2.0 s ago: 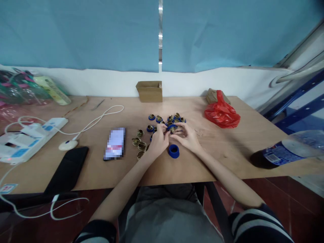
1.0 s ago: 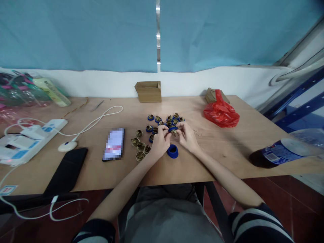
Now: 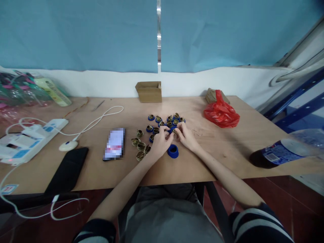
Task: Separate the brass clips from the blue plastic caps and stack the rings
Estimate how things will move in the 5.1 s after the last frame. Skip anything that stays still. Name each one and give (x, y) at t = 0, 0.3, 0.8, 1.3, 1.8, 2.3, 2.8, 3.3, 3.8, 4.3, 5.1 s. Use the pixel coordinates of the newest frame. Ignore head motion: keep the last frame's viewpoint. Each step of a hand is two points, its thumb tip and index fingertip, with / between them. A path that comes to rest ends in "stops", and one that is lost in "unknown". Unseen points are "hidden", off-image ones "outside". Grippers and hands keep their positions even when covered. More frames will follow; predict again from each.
brass clip: (175, 133) (175, 133) (173, 134) (168, 136) (169, 133) (168, 132) (170, 127) (172, 130) (173, 130) (171, 129) (166, 130)
blue plastic ring: (172, 130) (172, 131) (171, 130) (167, 125) (173, 145) (172, 148) stops
left hand: (172, 134)/(169, 130) (173, 135)/(169, 132) (171, 132)/(169, 131) (166, 125)/(164, 126) (171, 140)/(172, 143) (167, 135)/(168, 137) (172, 132)/(172, 125) (174, 135)/(174, 126) (172, 130)/(172, 126) (174, 133)/(175, 127) (169, 131)/(170, 127)
right hand: (175, 129)/(177, 130) (176, 130)/(177, 131) (174, 130)/(176, 132) (175, 128)/(174, 129) (171, 135)/(167, 133) (171, 133)/(169, 131) (177, 132)/(172, 127) (176, 130)/(176, 128) (176, 130)/(174, 129) (173, 130)/(178, 137) (183, 124)/(183, 126)

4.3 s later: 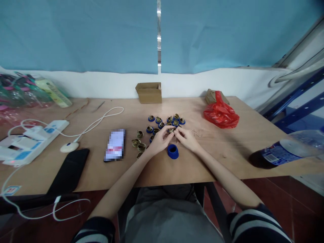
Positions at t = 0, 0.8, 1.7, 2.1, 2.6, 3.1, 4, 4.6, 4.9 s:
brass clip: (171, 130) (166, 131) (158, 146) (157, 147) (155, 148) (155, 148) hidden hidden hidden
brass clip: hidden (179, 128) (179, 128) (179, 128) (180, 129) (177, 129) (171, 131) stops
blue plastic ring: hidden (179, 130) (179, 130) (179, 130) (179, 131) (176, 130) (171, 129) stops
left hand: (174, 133)/(175, 128) (170, 132)/(170, 128) (160, 146)/(160, 146) (158, 148)/(157, 148) (177, 129)/(177, 127) (178, 127)/(178, 124) (172, 134)/(172, 128) stops
right hand: (173, 131)/(178, 138) (184, 125)/(183, 127) (186, 129)/(187, 131) (180, 132)/(183, 133) (181, 132)/(183, 133) (183, 130)/(185, 132) (173, 133)/(172, 127) (177, 132)/(173, 127) (178, 132)/(174, 127)

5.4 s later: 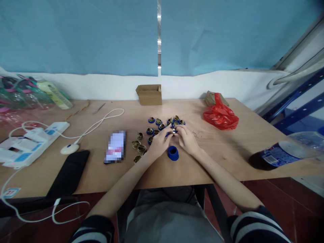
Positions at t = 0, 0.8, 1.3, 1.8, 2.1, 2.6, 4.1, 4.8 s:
blue plastic ring: (171, 132) (171, 132) (173, 134) (172, 132) (174, 137) (173, 149) stops
left hand: (171, 134)/(173, 131) (168, 134)/(168, 131) (170, 136)/(170, 133) (169, 134)/(169, 131) (172, 135)/(171, 134) (172, 147)/(173, 145) (173, 136)/(174, 131) (175, 138)/(175, 131)
right hand: (176, 133)/(172, 130) (173, 134)/(173, 129) (175, 135)/(175, 133) (173, 134)/(176, 132) (182, 125)/(178, 125) (179, 128)/(177, 126) (176, 133)/(175, 135) (175, 133)/(180, 138)

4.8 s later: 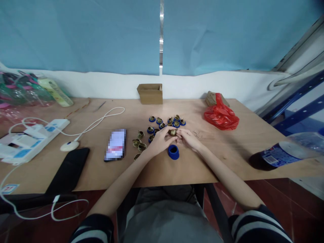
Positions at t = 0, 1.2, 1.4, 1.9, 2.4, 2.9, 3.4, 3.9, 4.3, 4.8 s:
brass clip: (173, 133) (165, 139) (164, 140) hidden hidden hidden hidden hidden hidden hidden
blue plastic ring: hidden (172, 132) (172, 132) (172, 132) (172, 132) (169, 127) (171, 127) (172, 129) (171, 130) (168, 127)
left hand: (175, 137)/(176, 130) (166, 140)/(168, 140) (165, 141)/(166, 141) (163, 139)/(165, 136) (167, 135)/(167, 136) (172, 129)/(172, 129) (174, 133)/(173, 128) (174, 135)/(175, 129) (174, 138)/(174, 129) (170, 131)/(170, 125)
right hand: (175, 132)/(180, 137) (193, 128)/(192, 132) (194, 130)/(193, 132) (179, 129)/(175, 126) (175, 129)/(173, 131) (175, 132)/(170, 130) (174, 130)/(174, 127) (174, 131)/(176, 130) (174, 132)/(176, 131) (175, 131)/(173, 132)

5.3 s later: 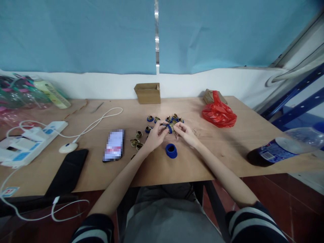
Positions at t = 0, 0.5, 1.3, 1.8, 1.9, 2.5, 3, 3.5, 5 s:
stack of blue plastic rings: (171, 151) (171, 151) (171, 151) (171, 151) (171, 151) (171, 151) (171, 151) (171, 151) (165, 147)
brass clip: (172, 126) (173, 126) (173, 126) (175, 125) (172, 126) (170, 130) (170, 130) (168, 130) (164, 125)
blue plastic ring: (169, 128) (168, 128) (171, 146) (169, 146) (169, 146) (169, 146) hidden hidden hidden
left hand: (169, 129)/(168, 124) (171, 132)/(169, 123) (172, 153)/(176, 144) (172, 138)/(173, 134) (168, 130)/(169, 127) (169, 131)/(171, 129) (169, 131)/(171, 129) (168, 127)/(169, 127) (160, 122)/(163, 122)
right hand: (173, 127)/(175, 130) (176, 124)/(178, 128) (176, 123)/(180, 128) (172, 127)/(180, 128) (170, 129)/(178, 130) (167, 135)/(172, 136) (168, 133)/(173, 136) (186, 124)/(187, 130) (168, 143)/(162, 141)

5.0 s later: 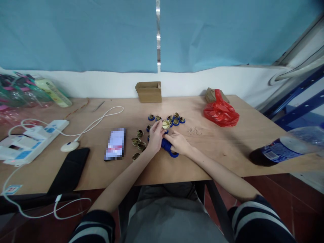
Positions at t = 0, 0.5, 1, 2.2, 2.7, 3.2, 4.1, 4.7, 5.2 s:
stack of blue plastic rings: (168, 146) (172, 137) (176, 132) (170, 146) (171, 147) (173, 149) stops
brass clip: (166, 124) (161, 129) (164, 135) (160, 139) stops
left hand: (162, 121)/(165, 121) (161, 121)/(165, 128) (173, 141)/(171, 126) (164, 150)/(165, 143) (165, 149)/(165, 145) (168, 152)/(169, 146) (172, 155)/(172, 146) (159, 128)/(161, 130) (163, 159)/(161, 160)
right hand: (169, 143)/(163, 141) (170, 136)/(168, 131) (176, 132)/(175, 127) (172, 154)/(171, 145) (172, 155)/(170, 147) (175, 156)/(173, 148) (174, 159)/(176, 151) (175, 150)/(176, 144) (174, 126)/(172, 125)

